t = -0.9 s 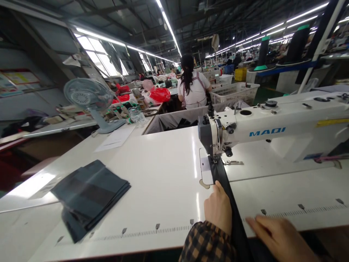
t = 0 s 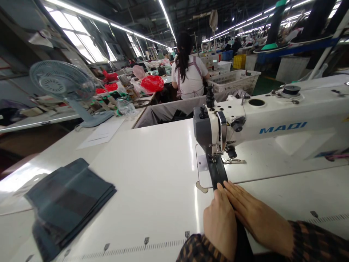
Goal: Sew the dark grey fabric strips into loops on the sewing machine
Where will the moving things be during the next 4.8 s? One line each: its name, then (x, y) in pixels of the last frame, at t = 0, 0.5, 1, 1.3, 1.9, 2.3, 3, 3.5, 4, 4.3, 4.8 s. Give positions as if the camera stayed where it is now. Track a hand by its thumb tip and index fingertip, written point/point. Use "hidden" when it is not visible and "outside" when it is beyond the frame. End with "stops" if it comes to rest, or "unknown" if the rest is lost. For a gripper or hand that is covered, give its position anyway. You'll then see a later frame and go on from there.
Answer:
dark grey fabric strip: (227, 195) (220, 170) (218, 169) (224, 207) (222, 198) (220, 183) (218, 165) (217, 165) (219, 172) (220, 170) (219, 167)
left hand: (220, 205)/(221, 185) (220, 188)/(221, 176) (216, 196)/(218, 179) (220, 242)/(221, 209) (214, 188)/(218, 173) (213, 192)/(215, 173) (219, 191)/(228, 172) (226, 196)/(221, 171) (215, 190)/(217, 175) (218, 195)/(222, 180) (217, 193)/(221, 179)
right hand: (236, 211)/(224, 191) (236, 200)/(221, 182) (229, 195)/(219, 178) (232, 208)/(223, 189) (227, 211)/(220, 191) (226, 202)/(218, 182) (229, 195)/(216, 175) (227, 202)/(218, 178) (232, 197)/(222, 187) (233, 196)/(223, 188) (232, 193)/(222, 187)

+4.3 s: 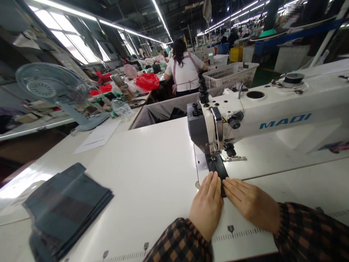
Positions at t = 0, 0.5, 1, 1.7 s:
left hand: (218, 196)/(222, 180) (217, 193)/(221, 178) (215, 181)/(219, 176) (213, 185)/(217, 178)
right hand: (234, 197)/(223, 188) (233, 193)/(222, 187) (228, 180)/(222, 181) (224, 181)/(219, 180)

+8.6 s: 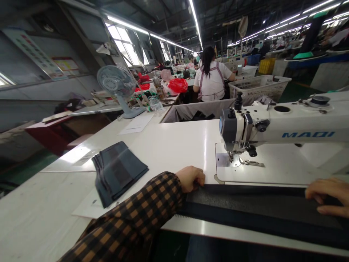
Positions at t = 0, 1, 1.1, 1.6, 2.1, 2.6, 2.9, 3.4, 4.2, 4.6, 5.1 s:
dark grey fabric strip: (259, 210) (221, 217) (234, 216) (246, 198) (248, 198) (251, 206) (251, 214) (253, 219) (256, 218) (255, 216) (246, 215)
left hand: (195, 188)/(202, 188) (216, 188)/(219, 177) (230, 198)/(232, 185) (243, 204)/(248, 194) (241, 205)/(247, 187) (242, 203)/(248, 190) (238, 197)/(242, 187) (245, 202)/(248, 197) (243, 201)/(245, 210) (246, 205)/(249, 192) (229, 195)/(231, 182)
right hand: (317, 206)/(314, 184) (278, 255)/(264, 240) (267, 250)/(256, 239) (242, 175)/(245, 174) (241, 175)/(244, 176) (248, 184)/(241, 177) (249, 197)/(241, 181) (251, 200)/(241, 182) (252, 197)/(242, 180) (252, 198)/(241, 181) (243, 196)/(235, 180)

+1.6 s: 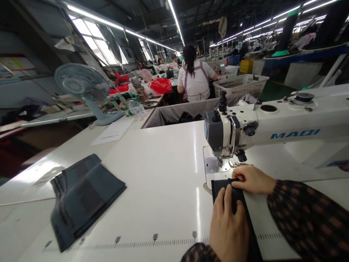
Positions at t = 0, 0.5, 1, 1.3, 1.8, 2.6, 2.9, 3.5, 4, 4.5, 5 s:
dark grey fabric strip: (242, 211) (244, 210) (248, 220) (248, 231) (251, 237) (255, 235) (253, 233) (243, 233) (244, 233) (237, 212) (235, 206)
left hand: (239, 219)/(243, 206) (236, 220)/(241, 197) (237, 218)/(242, 201) (233, 212)/(236, 199) (240, 218)/(244, 210) (239, 215)/(241, 227) (242, 220)/(243, 204) (223, 210)/(224, 193) (228, 200)/(227, 187) unknown
right hand: (235, 183)/(237, 182) (233, 183)/(236, 184) (242, 194)/(234, 186) (244, 208)/(234, 191) (246, 212)/(235, 193) (247, 209)/(235, 191) (247, 209)/(234, 191) (237, 209)/(227, 191) (238, 210)/(228, 190) (232, 192)/(222, 176) (231, 184)/(221, 172)

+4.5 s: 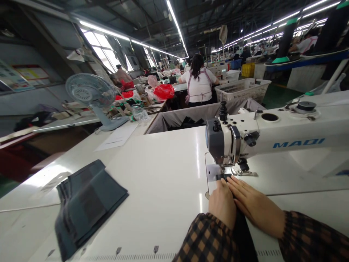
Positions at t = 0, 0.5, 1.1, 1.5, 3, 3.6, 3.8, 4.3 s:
dark grey fabric strip: (241, 224) (239, 217) (243, 226) (241, 236) (250, 244) (245, 230) (237, 226) (235, 206)
right hand: (236, 202)/(225, 185) (235, 193)/(225, 180) (239, 207)/(229, 191) (240, 217)/(232, 198) unknown

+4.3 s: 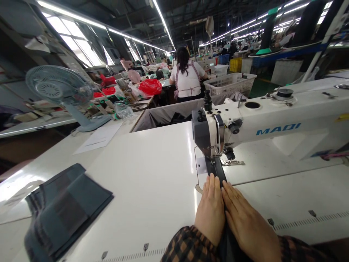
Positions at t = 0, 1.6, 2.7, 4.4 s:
dark grey fabric strip: (223, 196) (218, 195) (219, 179) (210, 160)
left hand: (216, 198)/(219, 180) (228, 229)/(231, 240) (212, 195)/(220, 175) (205, 174)/(213, 166)
right hand: (228, 213)/(221, 191) (230, 205)/(218, 186) (230, 197)/(220, 181) (223, 176)/(216, 174)

